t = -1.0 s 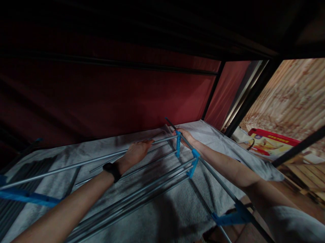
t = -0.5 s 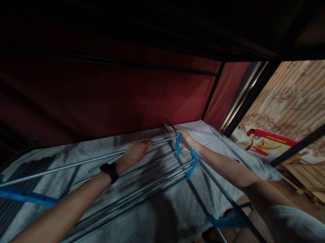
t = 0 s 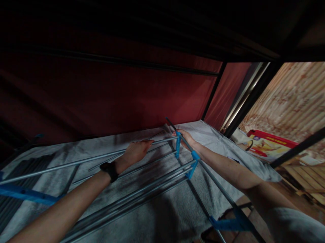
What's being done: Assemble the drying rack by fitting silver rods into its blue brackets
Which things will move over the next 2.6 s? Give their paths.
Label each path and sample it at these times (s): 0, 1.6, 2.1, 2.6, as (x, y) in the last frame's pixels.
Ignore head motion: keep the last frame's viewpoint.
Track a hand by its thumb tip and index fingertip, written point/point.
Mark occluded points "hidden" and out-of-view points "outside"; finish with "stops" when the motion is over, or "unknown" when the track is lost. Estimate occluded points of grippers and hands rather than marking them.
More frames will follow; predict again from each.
left hand: (149, 146)/(154, 143) (11, 174)/(13, 177) unknown

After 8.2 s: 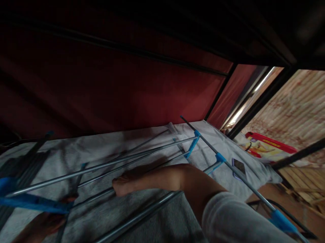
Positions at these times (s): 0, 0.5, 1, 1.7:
silver rod: (133, 180) (143, 170) (143, 171) (145, 173)
right hand: (118, 195)/(113, 194) (106, 188)/(110, 188) (107, 189)/(112, 190) (106, 192)/(110, 194)

